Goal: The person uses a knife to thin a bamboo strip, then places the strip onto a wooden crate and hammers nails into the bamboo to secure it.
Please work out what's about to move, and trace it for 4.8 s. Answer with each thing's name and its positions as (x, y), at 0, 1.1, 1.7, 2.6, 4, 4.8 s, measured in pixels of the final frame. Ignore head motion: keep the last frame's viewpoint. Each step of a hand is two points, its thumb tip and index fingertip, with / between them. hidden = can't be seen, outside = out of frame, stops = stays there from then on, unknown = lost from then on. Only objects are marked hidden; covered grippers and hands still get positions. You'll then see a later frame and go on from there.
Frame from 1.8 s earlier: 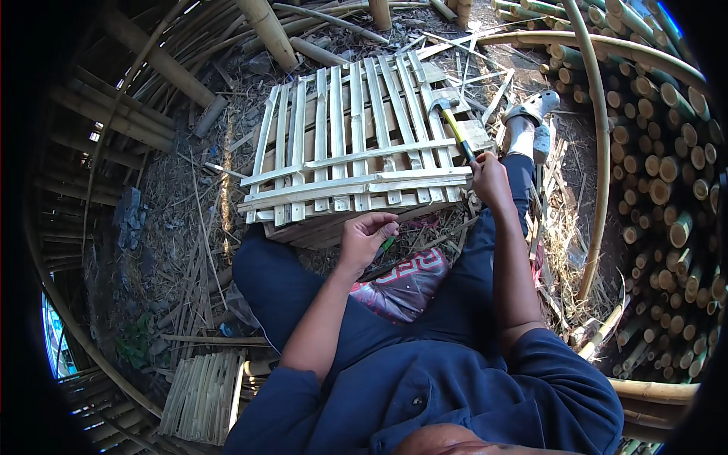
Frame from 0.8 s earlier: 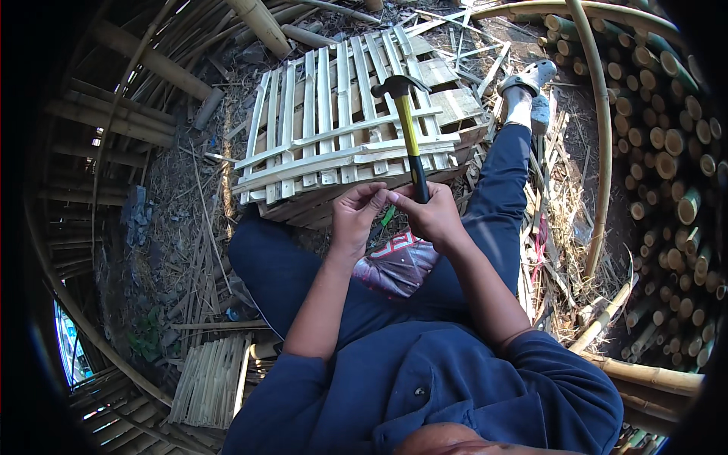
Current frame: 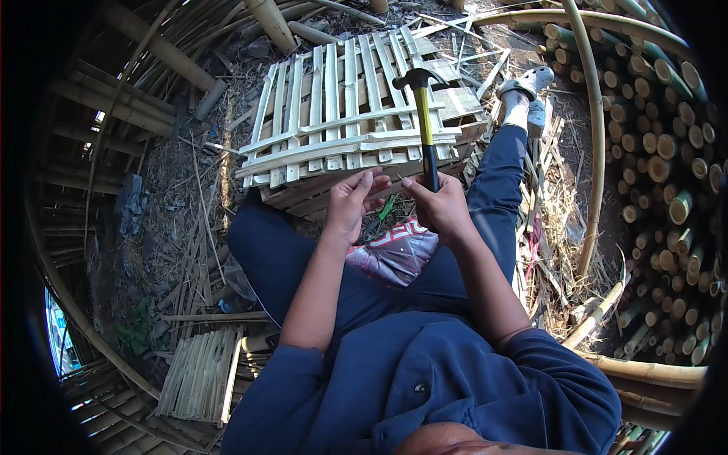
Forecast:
claw hammer with yellow and black handle: (425, 125) (418, 133) (457, 124) (481, 122) (461, 115) (457, 112)
left hand: (374, 174)/(380, 172) (394, 188)/(400, 185) (415, 115)/(411, 112) (428, 108)/(427, 105) (434, 114)/(427, 114) (434, 113)/(425, 114)
right hand: (406, 182)/(408, 188) (402, 190)/(405, 195) (435, 172)/(437, 186) (474, 160)/(468, 173) (476, 159)/(475, 129) (475, 158)/(470, 129)

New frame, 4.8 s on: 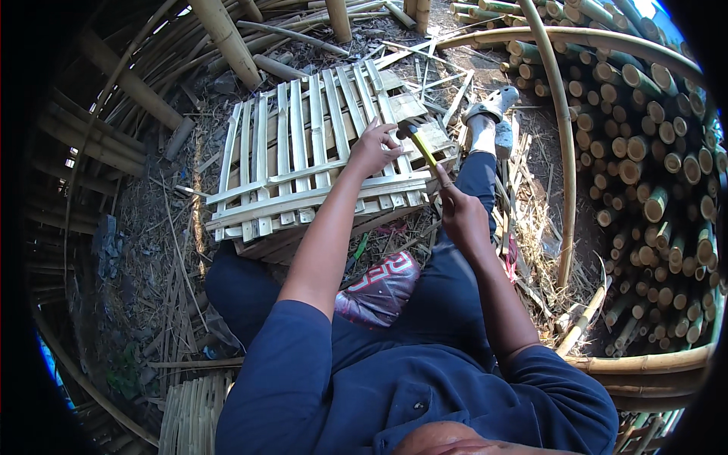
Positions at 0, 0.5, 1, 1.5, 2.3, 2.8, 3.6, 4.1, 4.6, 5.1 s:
left hand: (401, 151)/(392, 153) (401, 153)/(392, 154) (402, 153)/(394, 152) (404, 152)/(394, 151) (404, 153)/(391, 142) (390, 145)/(389, 137) (385, 158)/(377, 155) stops

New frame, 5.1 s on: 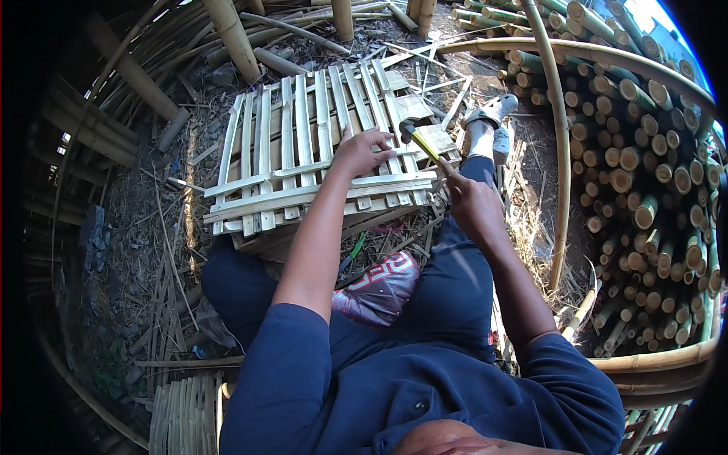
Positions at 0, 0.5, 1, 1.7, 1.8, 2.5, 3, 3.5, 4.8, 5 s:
claw hammer with yellow and black handle: (427, 148) (429, 133) (429, 151) (437, 133) (440, 140) (429, 145) (426, 152) (437, 127) (415, 105) (410, 105)
left hand: (395, 154)/(385, 156) (394, 154)/(384, 155) (396, 154)/(385, 154) (393, 156)/(384, 153) (393, 156)/(385, 152) (392, 155)/(382, 153) (394, 156)/(385, 154) (393, 156)/(384, 153) (399, 157)/(397, 146) (406, 151)/(401, 141)
right hand: (455, 193)/(444, 157) (455, 192)/(443, 156) (455, 194)/(445, 163) (461, 181)/(452, 150) (463, 184)/(455, 156) (456, 186)/(444, 159) (454, 186)/(440, 157) (438, 162)/(443, 159) (413, 144)/(420, 149) (406, 144)/(413, 149)

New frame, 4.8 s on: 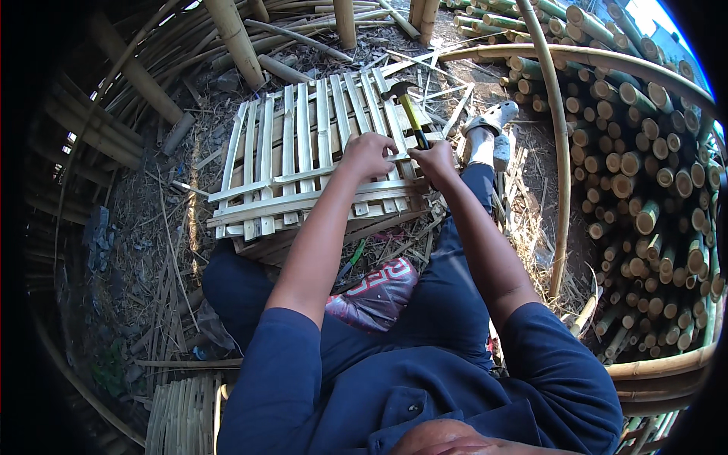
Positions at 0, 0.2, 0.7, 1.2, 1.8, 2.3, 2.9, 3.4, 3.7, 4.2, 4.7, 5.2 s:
claw hammer with yellow and black handle: (411, 114) (405, 113) (404, 119) (426, 157) (430, 162) (429, 167) (427, 168) (428, 165) (427, 161) stops
right hand: (408, 153)/(416, 157) (402, 152)/(409, 157) (407, 149)/(414, 159) (441, 184)/(449, 198) (446, 194)/(455, 208) (444, 194)/(454, 209) (442, 194)/(453, 208) stops

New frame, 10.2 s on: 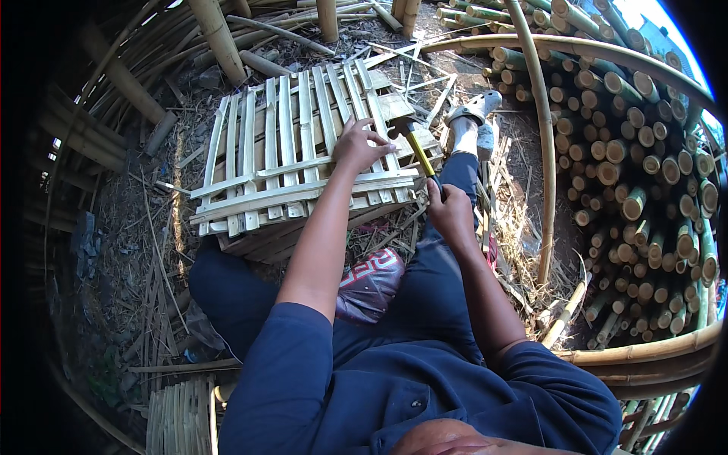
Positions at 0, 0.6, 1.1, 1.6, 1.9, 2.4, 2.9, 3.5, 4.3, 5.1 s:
left hand: (393, 150)/(384, 147) (397, 150)/(381, 151) (398, 152)/(381, 152) (399, 152)/(381, 153) (398, 152)/(381, 152) (398, 153)/(382, 151) (380, 144)/(371, 132) (360, 135)/(355, 114) (377, 158)/(375, 152) (378, 156)/(369, 157)
right hand: (431, 181)/(438, 199) (421, 161)/(430, 192) (424, 162)/(428, 201) (421, 163)/(428, 201) (423, 161)/(432, 199) (428, 158)/(427, 198) (438, 170)/(445, 207) (434, 172)/(443, 205) (421, 167)/(433, 199) (433, 183)/(426, 156)

